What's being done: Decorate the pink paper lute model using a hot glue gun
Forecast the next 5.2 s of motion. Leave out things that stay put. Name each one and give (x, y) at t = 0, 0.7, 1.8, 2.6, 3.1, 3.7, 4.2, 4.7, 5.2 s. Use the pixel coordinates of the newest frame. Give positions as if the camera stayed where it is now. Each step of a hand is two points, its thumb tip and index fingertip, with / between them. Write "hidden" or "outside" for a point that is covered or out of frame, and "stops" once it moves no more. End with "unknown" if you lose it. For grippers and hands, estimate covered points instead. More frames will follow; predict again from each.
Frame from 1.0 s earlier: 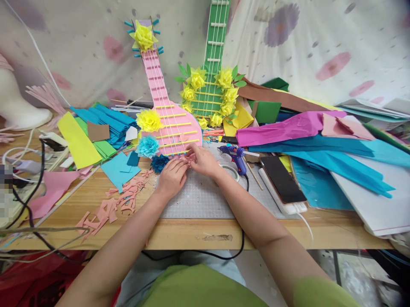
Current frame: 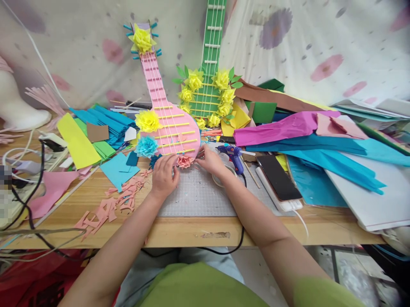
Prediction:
blue-purple hot glue gun: (233, 154) (233, 154) (233, 154) (230, 162) (224, 164) (224, 162) (230, 155) (234, 150) (236, 153)
left hand: (174, 168)/(179, 155) (147, 164)/(134, 149) (197, 162)/(192, 161) (196, 164)/(182, 161) (197, 164)/(182, 161) (198, 165)/(185, 162) (198, 165)/(184, 161) (155, 159)/(144, 149) (141, 158)/(133, 150)
right hand: (197, 161)/(198, 153) (200, 160)/(199, 158) (229, 171)/(231, 169) (225, 166)/(225, 168) (218, 171)/(217, 169) (218, 170)/(216, 166) unknown

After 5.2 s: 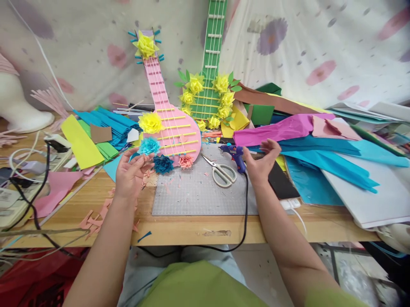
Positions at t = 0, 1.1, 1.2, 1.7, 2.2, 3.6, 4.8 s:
left hand: (146, 157)/(137, 150) (184, 167)/(183, 150) (184, 167)/(183, 149) (139, 147)/(134, 142) (158, 149)/(150, 141) (176, 142)/(174, 132) (190, 172)/(195, 166)
right hand: (243, 148)/(263, 139) (187, 165)/(181, 158) (188, 164)/(182, 157) (200, 163)/(203, 155) (200, 163)/(202, 157) (210, 151)/(214, 146) (197, 154)/(198, 151)

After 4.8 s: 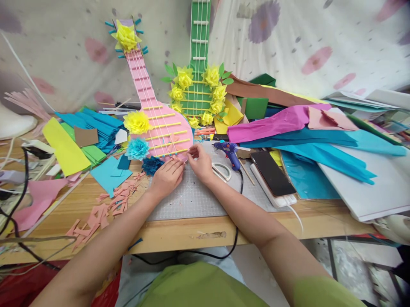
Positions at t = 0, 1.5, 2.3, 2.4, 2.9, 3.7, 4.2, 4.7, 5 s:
blue-purple hot glue gun: (229, 150) (229, 150) (229, 150) (229, 150) (229, 150) (227, 148) (229, 143) (197, 159) (192, 162)
left hand: (181, 173)/(187, 167) (178, 173)/(185, 166) (174, 171)/(181, 162) (167, 163)/(171, 154) (169, 148)/(169, 145) (171, 150)/(168, 150) (168, 158)/(166, 160) (168, 164)/(163, 159) (169, 164)/(167, 165)
right hand: (189, 154)/(189, 150) (185, 163)/(185, 154) (193, 162)/(192, 153) (196, 159)/(196, 151) (209, 162)/(209, 164) (223, 158)/(228, 155) (223, 150)/(226, 152) (194, 167)/(196, 168) (189, 171)/(189, 165)

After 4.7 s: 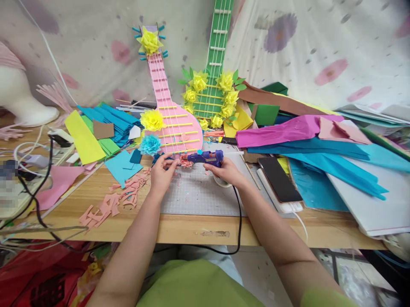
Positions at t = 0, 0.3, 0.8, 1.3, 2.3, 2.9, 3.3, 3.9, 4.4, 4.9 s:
blue-purple hot glue gun: (208, 158) (201, 160) (202, 160) (202, 159) (232, 150) stops
left hand: (179, 161)/(174, 156) (179, 161)/(177, 161) (177, 162)/(175, 162) (178, 162)/(177, 163) (175, 154)/(172, 154) (189, 152)/(184, 149) (189, 153)/(185, 148) (193, 151)/(184, 148) (188, 150)/(180, 152) (198, 163)/(200, 153)
right hand: (204, 165)/(205, 166) (199, 168)/(198, 164) (199, 168)/(199, 164) (199, 167)/(200, 166) (226, 154)/(233, 155) (201, 153)/(202, 153) (189, 150)/(192, 149) (192, 154)/(198, 143) (189, 152)/(192, 151) (204, 146)/(205, 147)

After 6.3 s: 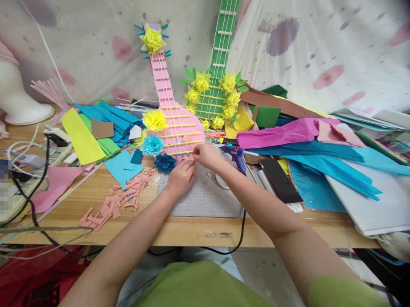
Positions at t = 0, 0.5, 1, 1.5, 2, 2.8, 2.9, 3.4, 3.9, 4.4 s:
left hand: (191, 171)/(198, 166) (191, 172)/(198, 168) (191, 172)/(198, 168) (191, 171)/(198, 168) (191, 171)/(198, 167) (181, 131)/(179, 137) (183, 133)/(181, 134) (186, 129)/(183, 130) (189, 131)/(186, 132) (188, 137)/(190, 137)
right hand: (196, 155)/(193, 156) (193, 157)/(192, 159) (194, 159)/(192, 154) (197, 159)/(193, 154) (199, 162)/(195, 156) (226, 165)/(223, 167) (233, 166)/(230, 169) (234, 158)/(241, 159) (230, 157)/(235, 160) (231, 158)/(235, 162)

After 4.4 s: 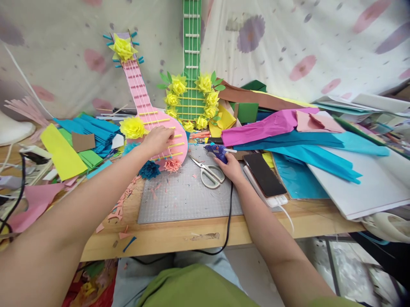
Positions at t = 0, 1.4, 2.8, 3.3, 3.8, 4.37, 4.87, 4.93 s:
left hand: (169, 141)/(171, 141) (179, 164)/(177, 159) (153, 150)/(152, 150) (161, 157)/(161, 159) (159, 148)/(155, 151) (162, 161)/(161, 164) (170, 157)/(165, 154) (170, 159)/(166, 158)
right hand: (215, 158)/(220, 161) (205, 172)/(210, 168) stops

